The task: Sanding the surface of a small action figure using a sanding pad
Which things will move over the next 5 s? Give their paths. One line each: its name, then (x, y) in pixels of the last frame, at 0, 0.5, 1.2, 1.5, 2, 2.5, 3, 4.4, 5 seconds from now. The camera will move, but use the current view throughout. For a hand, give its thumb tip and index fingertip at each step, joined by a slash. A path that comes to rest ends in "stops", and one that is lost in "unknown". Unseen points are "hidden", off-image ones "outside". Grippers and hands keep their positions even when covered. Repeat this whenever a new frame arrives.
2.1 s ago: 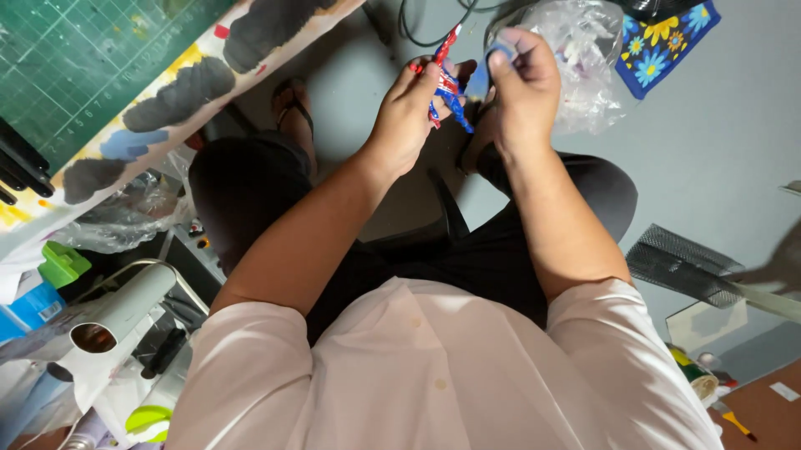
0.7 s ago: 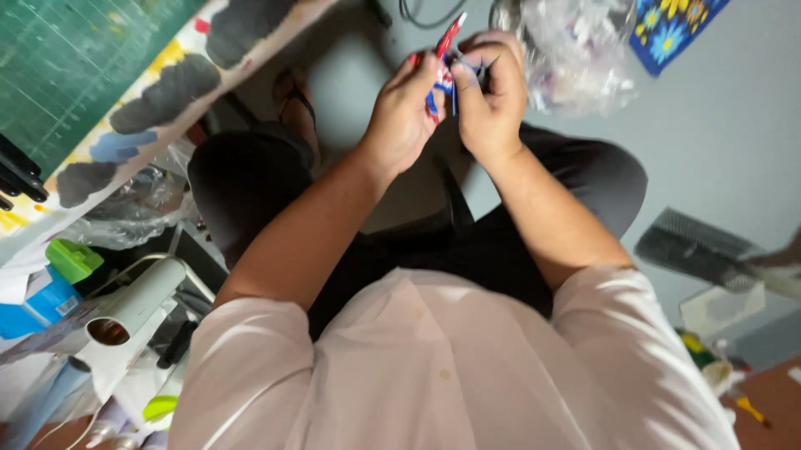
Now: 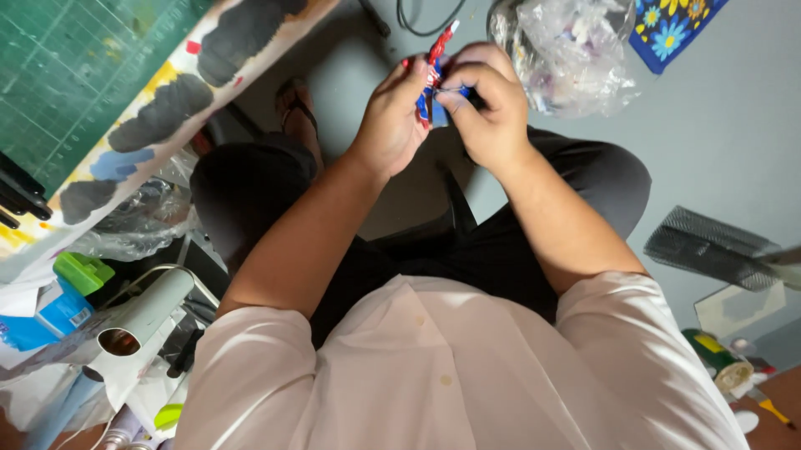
red and blue Spider-Man action figure: (432, 82) (433, 92) (434, 93) (442, 86) (445, 102) (449, 105) (450, 97) (458, 114) (462, 116)
small blue sanding pad: (443, 103) (442, 101) (448, 93) (492, 64) (478, 83) (466, 95) (471, 86) (478, 115) (480, 122)
left hand: (423, 64)/(441, 61) (426, 69)/(437, 70) (427, 69)/(437, 75) (422, 63)/(443, 64) (431, 63)/(454, 75) (459, 106)/(474, 84) (461, 137)/(472, 106) (468, 150)/(484, 123) (463, 142)/(482, 123)
right hand: (442, 87)/(446, 85) (437, 83)/(446, 88) (448, 73)/(454, 79) (503, 41)/(514, 49) (481, 67)/(494, 64) (461, 87)/(459, 83) (460, 78)/(467, 77) (467, 103)/(468, 97) (463, 101)/(468, 98)

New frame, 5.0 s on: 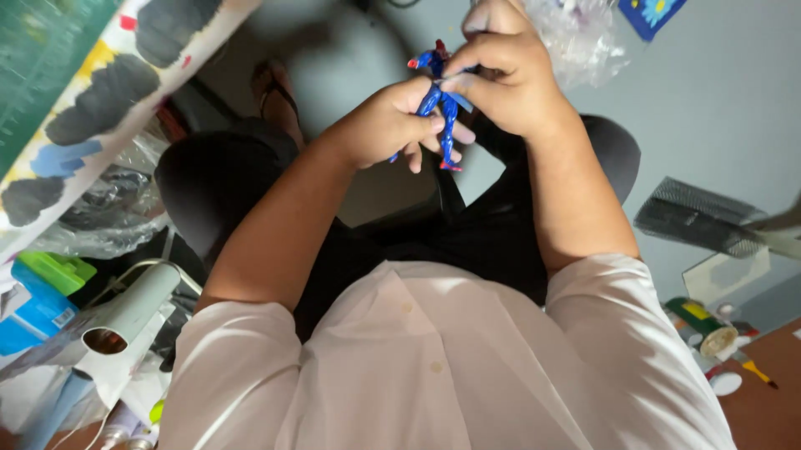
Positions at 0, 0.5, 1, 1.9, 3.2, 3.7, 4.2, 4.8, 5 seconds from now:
red and blue Spider-Man action figure: (442, 93) (440, 87) (439, 93) (444, 76) (429, 50) (429, 55) (432, 75) (436, 77) (435, 59)
small blue sanding pad: (459, 98) (463, 92) (457, 79) hidden (471, 49) (466, 63) (461, 77) (462, 64) (487, 67)
left hand: (444, 120)/(463, 99) (444, 120)/(464, 85) (446, 123)/(466, 88) (439, 118)/(469, 82) (428, 75)/(430, 71) (438, 81)/(424, 76) (447, 99)/(427, 96) (447, 100)/(429, 95) (435, 89)/(427, 60)

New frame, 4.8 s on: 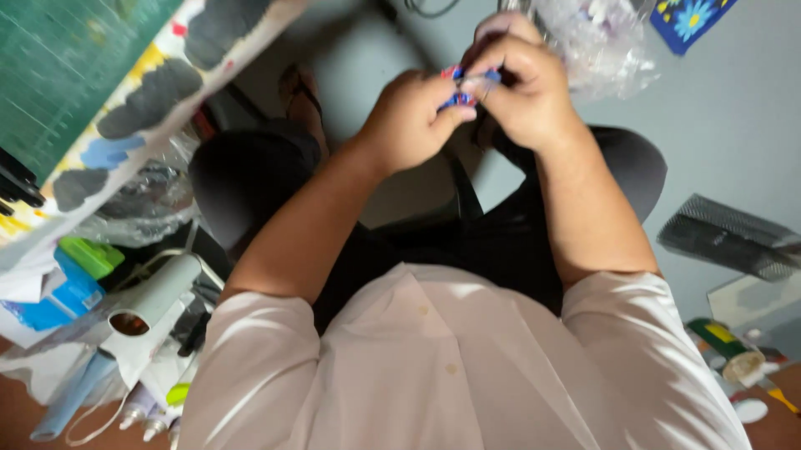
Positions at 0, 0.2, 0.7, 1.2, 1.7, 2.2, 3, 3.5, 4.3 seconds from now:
red and blue Spider-Man action figure: (459, 90) (460, 72) (457, 93) (455, 84) (462, 80) (459, 85) (457, 88) (455, 78) (471, 90)
small blue sanding pad: (486, 77) (511, 81) (484, 82) (487, 81) (494, 97) (481, 100) (489, 86) (487, 67) (519, 61)
left hand: (470, 112)/(452, 107) (459, 101)/(452, 73) (469, 112)/(452, 107) (469, 108)/(453, 101) (464, 107)/(458, 92) (460, 102)/(465, 105) (463, 110)/(471, 104) (464, 111)/(468, 101) (457, 108)/(463, 119)
right hand: (465, 83)/(474, 81) (499, 76)/(513, 69) (463, 82)/(473, 81) (461, 89)/(470, 85) (483, 85)/(493, 79) (469, 79)/(479, 77) (470, 76)/(477, 77) (465, 76)/(475, 73) (512, 43)/(526, 38)

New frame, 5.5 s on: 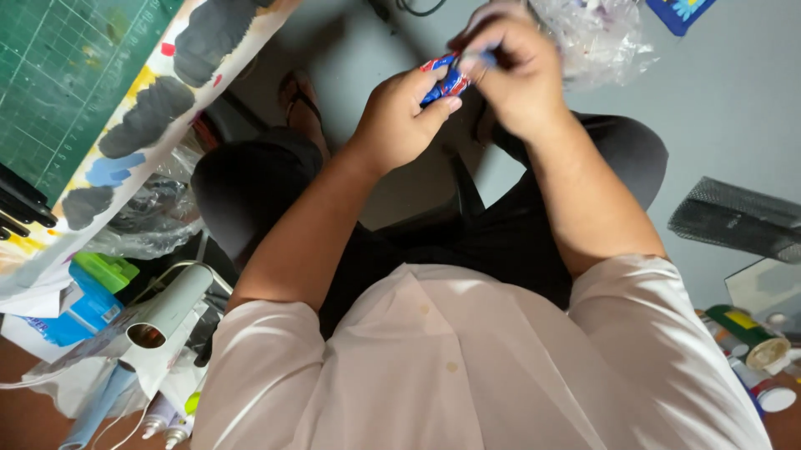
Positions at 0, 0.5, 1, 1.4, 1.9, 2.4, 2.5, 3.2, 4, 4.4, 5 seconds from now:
red and blue Spider-Man action figure: (447, 81) (451, 81) (450, 78) (443, 75) (446, 74) (450, 75) (448, 76) (442, 73) (445, 71) (442, 72) (439, 65)
small blue sanding pad: (483, 60) (485, 78) (546, 32) (562, 26) (530, 69) (466, 59) (462, 57) (451, 64) (457, 47) stops
left hand: (456, 106)/(454, 80) (454, 102)/(451, 71) (463, 103)/(467, 83) (452, 97)/(461, 52) (452, 96)/(457, 48) (448, 90)/(429, 92) (444, 97)/(429, 91) (434, 99)/(427, 89) (439, 95)/(431, 85) stops
right hand: (463, 57)/(473, 56) (479, 53)/(491, 52) outside (571, 20)/outside (519, 71)/(513, 43) (470, 69)/(461, 48) (466, 76)/(457, 49) (462, 79)/(453, 52) (466, 70)/(455, 46) (467, 73)/(454, 45) (460, 77)/(452, 52)

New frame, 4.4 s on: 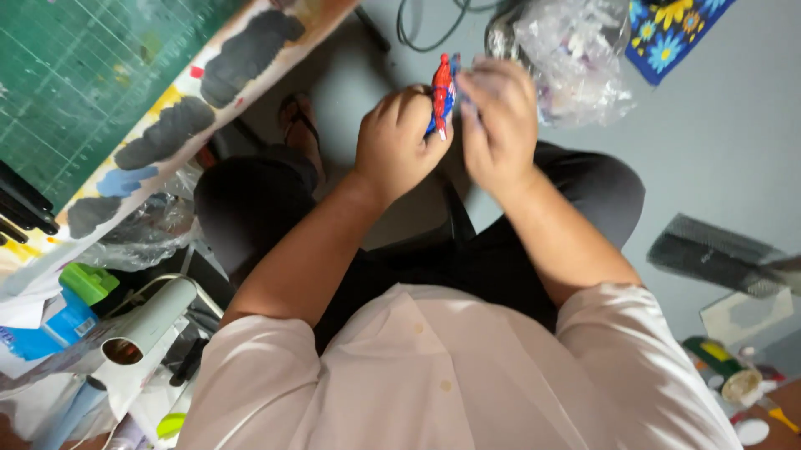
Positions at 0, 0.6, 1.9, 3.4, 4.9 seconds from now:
red and blue Spider-Man action figure: (442, 100) (439, 94) (433, 96) (428, 101) (434, 84)
left hand: (442, 117)/(431, 110) (439, 118)/(430, 109) (442, 109)/(420, 113) (434, 111)/(413, 113) (438, 100)/(422, 103)
right hand: (468, 104)/(457, 77) (461, 107)/(455, 83) (473, 89)/(466, 65) (475, 88)/(461, 72) (466, 98)/(458, 80)

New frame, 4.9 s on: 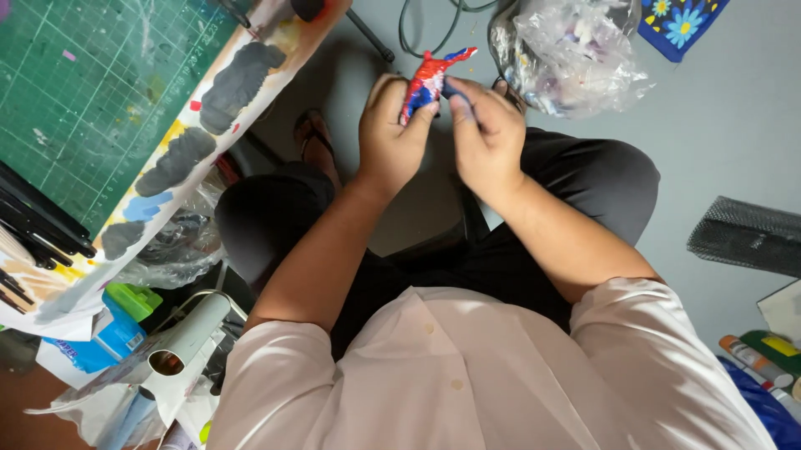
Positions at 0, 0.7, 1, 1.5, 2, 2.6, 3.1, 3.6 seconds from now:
red and blue Spider-Man action figure: (424, 87) (428, 94) (425, 94) (428, 109) (428, 109) (395, 66) (418, 74) (411, 67)
small blue sanding pad: (454, 91) (457, 71) (445, 100) (431, 89) (436, 90) (448, 90) (440, 55) (477, 52)
left hand: (429, 103)/(414, 107) (437, 105)/(422, 93) (435, 104)/(419, 102) (431, 111)/(418, 104) (436, 110)/(424, 96) (395, 78)/(404, 74) (419, 89)/(419, 67) (403, 79)/(417, 57)
right hand: (455, 97)/(445, 81) (472, 91)/(459, 68) (456, 101)/(446, 76) (450, 107)/(433, 91) (462, 104)/(441, 89) (472, 106)/(450, 94) (467, 74)/(453, 61) (480, 56)/(471, 41)

